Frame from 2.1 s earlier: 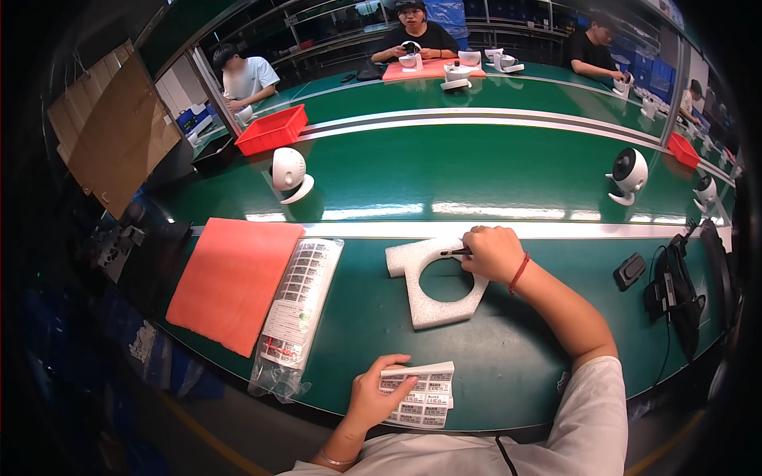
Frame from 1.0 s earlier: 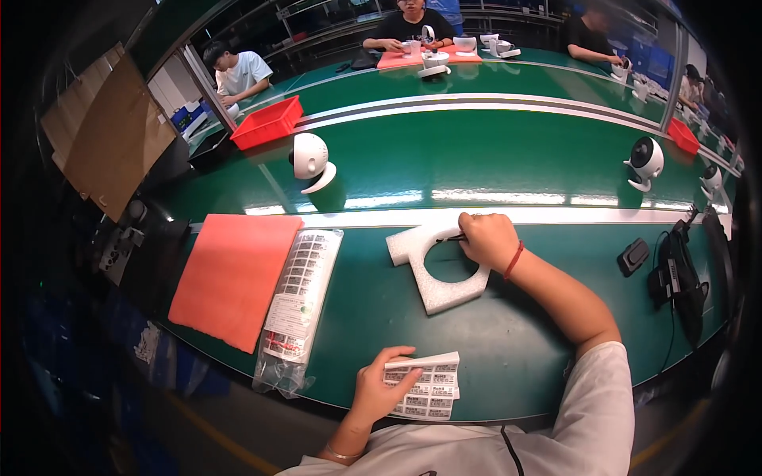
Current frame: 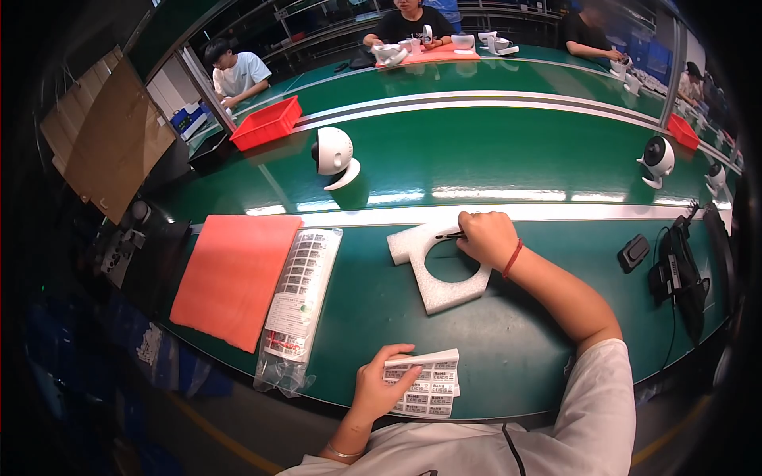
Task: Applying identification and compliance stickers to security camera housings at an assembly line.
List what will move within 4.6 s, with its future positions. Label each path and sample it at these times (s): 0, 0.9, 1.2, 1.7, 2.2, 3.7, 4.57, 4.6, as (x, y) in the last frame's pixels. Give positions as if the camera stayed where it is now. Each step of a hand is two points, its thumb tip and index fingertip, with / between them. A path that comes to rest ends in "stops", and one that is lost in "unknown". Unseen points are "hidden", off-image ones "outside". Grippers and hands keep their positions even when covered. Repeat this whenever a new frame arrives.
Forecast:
black tweezers: (455, 236) (391, 197) (388, 178) (455, 164) (499, 202) (551, 319) (480, 347) (481, 347)
sheet of RoHS stickers: (424, 384) (431, 387) (435, 392) (434, 392) (467, 366) (442, 352) (435, 344) (436, 344)
white foam ring fixture: (443, 263) (419, 274) stops
white security camera: (335, 157) (335, 157) (352, 152) (405, 165) (409, 246) (449, 252) stops
left hand: (418, 368)/(410, 349) (427, 372)/(414, 343) (433, 376)/(423, 348) (432, 377)/(421, 352) (467, 347)/(438, 297) (418, 336)/(414, 330) (431, 338)/(416, 309) (431, 339)/(415, 309)
right hand: (461, 239)/(470, 228) (400, 192)/(383, 183) (400, 176)/(390, 170) (446, 170)/(459, 166) (485, 228)/(499, 211) (512, 308)/(493, 301) (463, 353)/(454, 337) (463, 353)/(454, 338)

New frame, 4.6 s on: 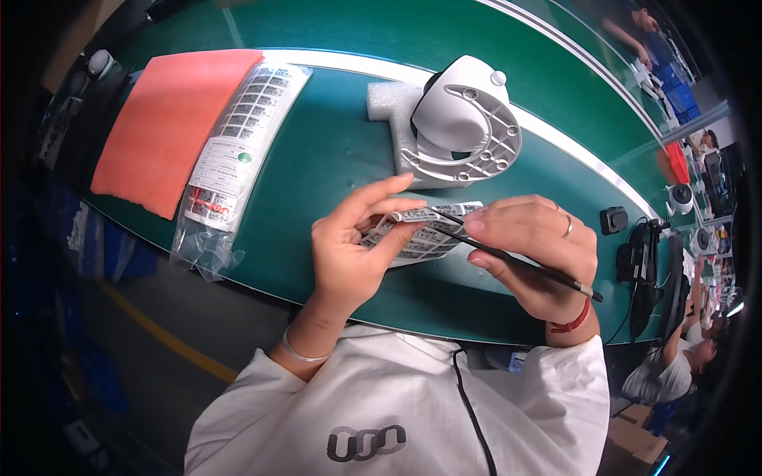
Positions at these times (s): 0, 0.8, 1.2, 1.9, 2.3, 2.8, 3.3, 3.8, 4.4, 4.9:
black tweezers: (506, 255) (485, 248) (464, 243) (458, 234) (480, 206) (451, 224) (515, 217) (495, 111) (531, 93) (520, 92)
sheet of RoHS stickers: (423, 233) (409, 287) (409, 293) (409, 293) (412, 292) (411, 293) (411, 296) (415, 291) (411, 291) (408, 291)
white security camera: (464, 121) (464, 121) (464, 121) (464, 121) (464, 121) (464, 121) (464, 121) (467, 114) (583, 79) (596, 90)
left hand: (416, 225)/(406, 177) (391, 267)/(381, 218) (392, 273)/(386, 224) (395, 275)/(391, 227) (396, 275)/(393, 228) (398, 277)/(399, 237) (400, 276)/(402, 242) (408, 270)/(409, 237) (399, 268)/(398, 236) (395, 269)/(394, 238)
right hand: (473, 256)/(476, 231) (481, 256)/(474, 232) (460, 235)/(454, 206) (454, 232)/(447, 199) (466, 203)/(468, 183) (451, 222)/(445, 192) (493, 213)/(489, 194) (473, 139)/(486, 125) (536, 96)/(542, 98) (525, 92)/(534, 79)

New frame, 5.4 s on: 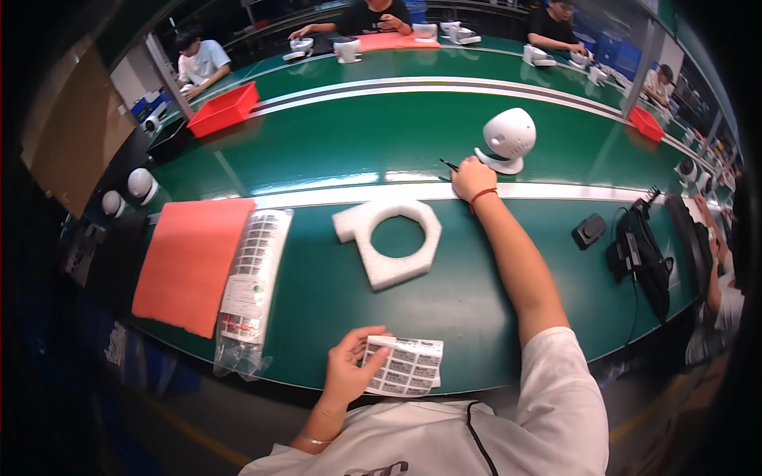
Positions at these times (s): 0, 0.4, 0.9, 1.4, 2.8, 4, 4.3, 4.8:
black tweezers: (451, 169) (460, 166) (445, 173) (449, 173) hidden (577, 212) (537, 213) (531, 217)
sheet of RoHS stickers: (404, 365) (406, 363) (416, 359) (423, 355) (420, 197) (478, 187) (453, 190) (441, 197)
left hand: (388, 349)/(383, 328) (389, 346)/(383, 324) (400, 343)/(391, 322) (404, 339)/(394, 315) (410, 220)/(397, 190) (481, 154)/(413, 163) (427, 181)/(339, 188) (353, 97)/(267, 92)
right hand: (457, 171)/(466, 172) (466, 171)/(471, 174) (452, 170)/(456, 174) (452, 171)/(457, 173) (470, 155)/(446, 147) (531, 190)/(543, 190) (490, 200)/(510, 186) (467, 207)/(486, 193)

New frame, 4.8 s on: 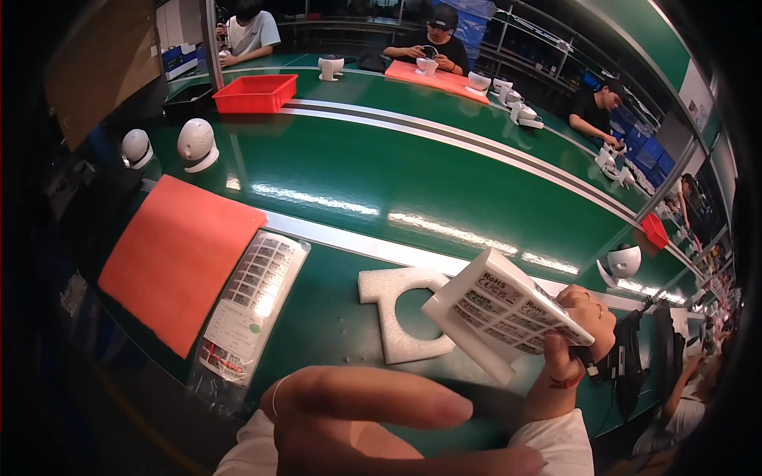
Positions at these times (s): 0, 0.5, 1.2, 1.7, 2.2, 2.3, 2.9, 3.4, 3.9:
black tweezers: (585, 357) (570, 353) (557, 352) (567, 355) (573, 358) (565, 347) (576, 361) (595, 365) (621, 329)
sheet of RoHS stickers: (506, 312) (488, 313) (471, 319) (480, 326) (477, 346) (468, 348) (479, 354) (498, 349) (535, 344)
left hand: (602, 306)/(625, 359) outside (612, 455)/outside outside (553, 449)/outside (547, 420)/outside (516, 424)/outside outside outside
right hand: (534, 335)/(547, 318) (516, 334)/(529, 317) (501, 335)/(515, 319) (511, 342)/(523, 324) (517, 355)/(523, 336) (511, 350)/(517, 337) (525, 364)/(527, 340) (556, 381)/(551, 339) (586, 337)/(577, 324)

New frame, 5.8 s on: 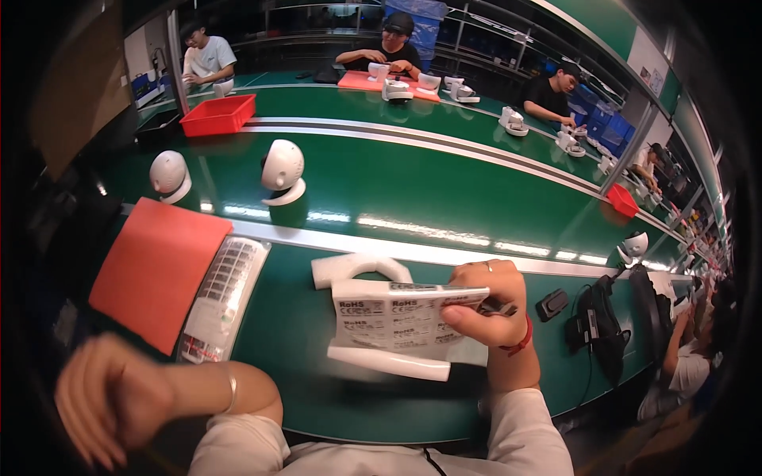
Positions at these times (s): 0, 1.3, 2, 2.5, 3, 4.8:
black tweezers: (494, 308) hidden (421, 280) (428, 314) (427, 330) (424, 329)
sheet of RoHS stickers: (402, 326) (353, 408) (352, 391) (343, 327) (336, 325) (329, 310)
white security camera: (282, 170) (338, 170) (382, 279) stops
right hand: (437, 314)/(449, 312) (348, 191)/(355, 185) (401, 300)/(411, 273) (370, 323)/(374, 296) (369, 325)/(370, 303) (389, 335)/(386, 320)

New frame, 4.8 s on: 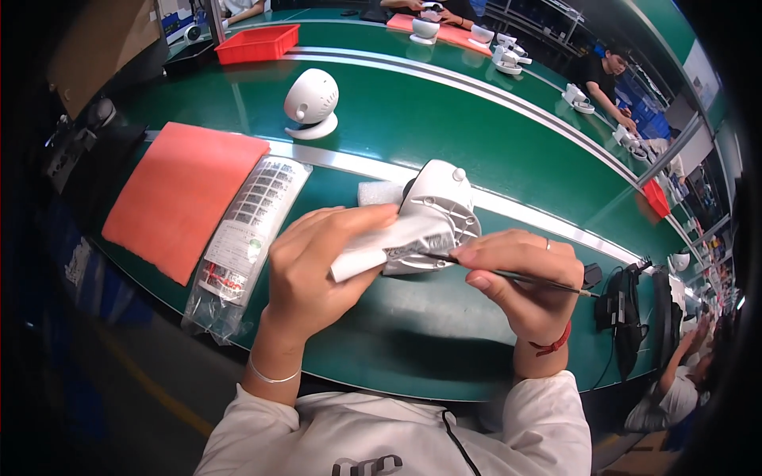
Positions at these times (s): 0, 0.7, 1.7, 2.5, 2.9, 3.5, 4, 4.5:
black tweezers: (506, 274) (506, 275) (451, 318) (449, 309) (457, 300) (428, 296) (480, 210) (520, 183)
sheet of RoHS stickers: (391, 244) (383, 287) (376, 364) (375, 366) (373, 365) (380, 361) (392, 368) (382, 361)
white security camera: (438, 212) (438, 212) (438, 212) (438, 212) (438, 212) (438, 212) (416, 211) (546, 165)
left hand: (378, 253)/(385, 214) (370, 289)/(376, 278) (371, 359)/(365, 350) (369, 365)/(366, 352) (368, 364)/(365, 351) (374, 361)/(370, 350) (388, 367)/(384, 352) (379, 360)/(376, 347)
right hand: (464, 278)/(467, 259) (463, 294)/(461, 276) (450, 313)/(444, 296) (444, 299)/(439, 283) (443, 289)/(444, 279) (428, 296)/(428, 282) (469, 229)/(484, 210) (533, 185)/(533, 186)

